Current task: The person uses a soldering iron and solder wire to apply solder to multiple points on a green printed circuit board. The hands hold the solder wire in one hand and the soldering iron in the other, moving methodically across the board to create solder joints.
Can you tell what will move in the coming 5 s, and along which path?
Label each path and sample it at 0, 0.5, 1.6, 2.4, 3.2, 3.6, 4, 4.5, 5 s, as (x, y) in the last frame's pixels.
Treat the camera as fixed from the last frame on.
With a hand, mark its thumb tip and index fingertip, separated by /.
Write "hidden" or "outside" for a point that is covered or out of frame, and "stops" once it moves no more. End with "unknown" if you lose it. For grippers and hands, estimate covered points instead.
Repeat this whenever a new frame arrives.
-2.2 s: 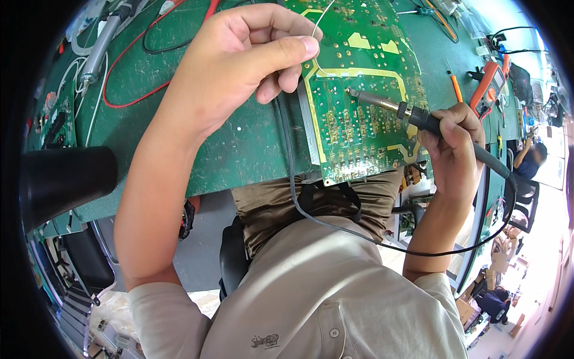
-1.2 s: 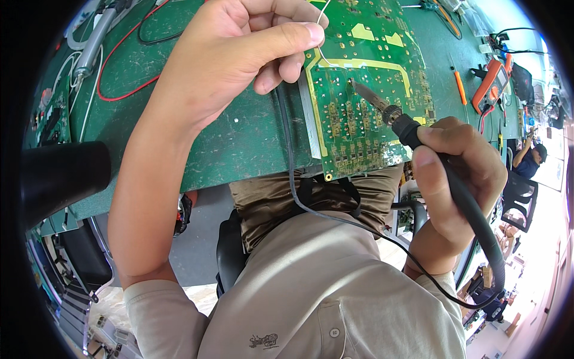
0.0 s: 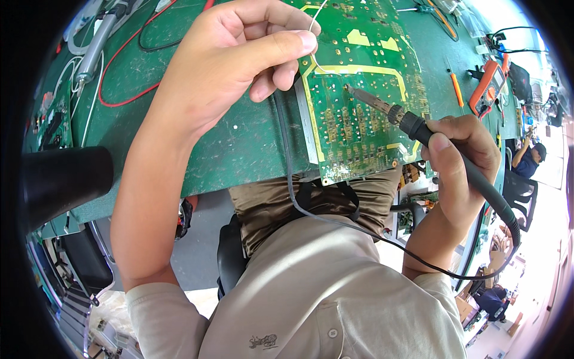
thin silver solder wire: (310, 31) (303, 32) (305, 31) (305, 31) (303, 32) (303, 32) (306, 32) (316, 49) (325, 52)
left hand: (297, 38)/(308, 30) (298, 36)/(306, 32) (298, 36)/(306, 32) (299, 37)/(306, 33) (298, 37)/(306, 32) (298, 37)/(306, 32) (297, 39)/(305, 34) (318, 63)/(321, 55) (324, 62)/(322, 58)

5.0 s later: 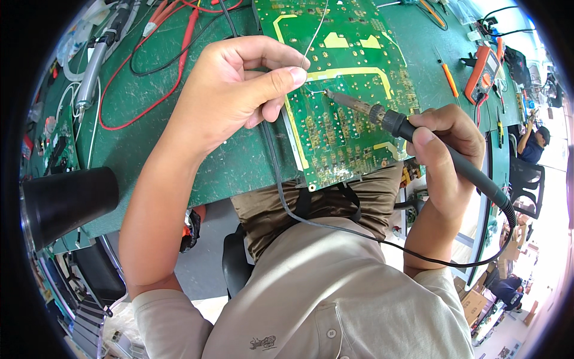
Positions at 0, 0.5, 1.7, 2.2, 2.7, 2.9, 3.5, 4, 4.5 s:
soldering iron with black handle: (399, 126) (411, 122) (410, 112) (408, 112) (403, 110) (403, 111) (403, 109) (403, 108) (401, 112)
thin silver solder wire: (301, 63) (283, 49) (287, 28) (288, 33) (299, 41) (302, 45) (307, 46) (311, 44) (301, 40)
left hand: (300, 73)/(300, 69) (270, 57)/(278, 57) (288, 42)/(288, 38) (292, 50)/(289, 42) (300, 58)/(300, 49) (302, 58)/(302, 49) (311, 61)/(309, 51) (303, 57)/(302, 48) (302, 55)/(301, 46)
right hand: (418, 134)/(414, 127) (441, 126)/(434, 120) (428, 119)/(425, 118) (425, 118)/(422, 117) (420, 116)/(418, 115) (420, 118)/(418, 116) (421, 115)/(418, 113) (420, 117)/(418, 115) (419, 121)/(417, 119)

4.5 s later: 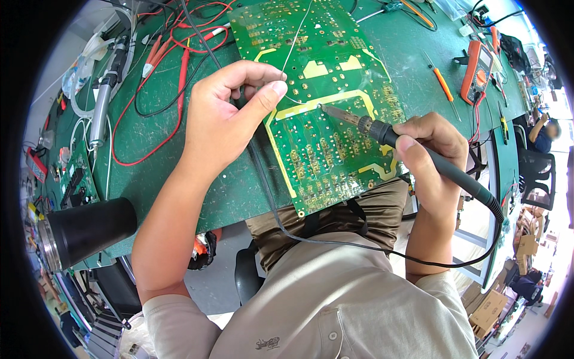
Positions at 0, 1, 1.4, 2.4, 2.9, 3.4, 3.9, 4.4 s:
soldering iron with black handle: (385, 133) (383, 136) (379, 138) (387, 146) (385, 149) (384, 149) (392, 146) (399, 151)
thin silver solder wire: (282, 74) (284, 77) (281, 82) (296, 77) (305, 77) (306, 77) (299, 75) (302, 78)
left hand: (284, 89)/(284, 79) (287, 90)/(287, 81) (290, 89)/(290, 83) (297, 90)/(295, 83) (303, 93)/(301, 86) (298, 91)/(296, 84) (296, 89)/(294, 83) (299, 99)/(298, 90)
right hand: (403, 141)/(402, 138) (404, 143)/(402, 138) (408, 143)/(403, 140) (406, 152)/(405, 148) (402, 157)/(401, 153) (405, 155)/(403, 151) (414, 154)/(410, 148) (415, 162)/(413, 153)

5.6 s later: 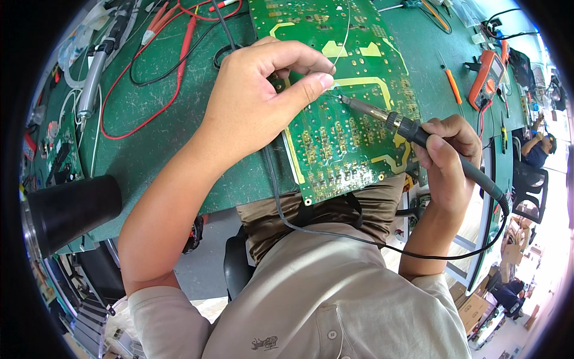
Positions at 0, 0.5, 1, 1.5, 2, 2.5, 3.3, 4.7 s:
soldering iron with black handle: (413, 131) (415, 140) (412, 141) (411, 141) (409, 141) (409, 140) (410, 149) (410, 150)
thin silver solder wire: (333, 68) (321, 64) (330, 72) (334, 75) (322, 68) (322, 68) (332, 82) (328, 68)
left hand: (320, 84)/(320, 71) (314, 83)/(316, 69) (325, 88)/(324, 76) (325, 89)/(324, 76) (315, 82)/(317, 70) (316, 84)/(317, 71) (329, 100)/(327, 88) (299, 70)/(307, 61)
right hand: (433, 140)/(426, 134) (433, 147)/(426, 140) (432, 149)/(423, 142) (430, 151)/(422, 144) (431, 148)/(423, 144) (431, 146)/(421, 140) (431, 158)/(423, 150) (431, 157)/(424, 152)

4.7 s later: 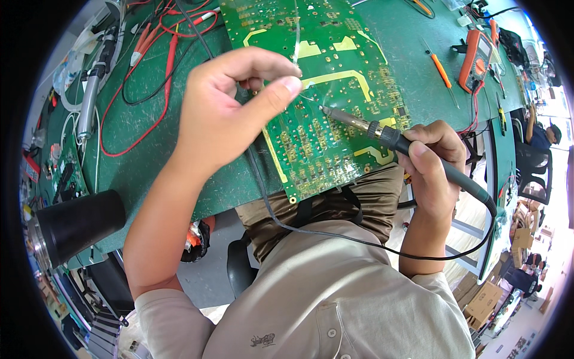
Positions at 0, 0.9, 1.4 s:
thin silver solder wire: (296, 68) (241, 39) (253, 71)
left hand: (267, 75)/(274, 65) (253, 99)/(270, 82) (247, 63)/(252, 49)

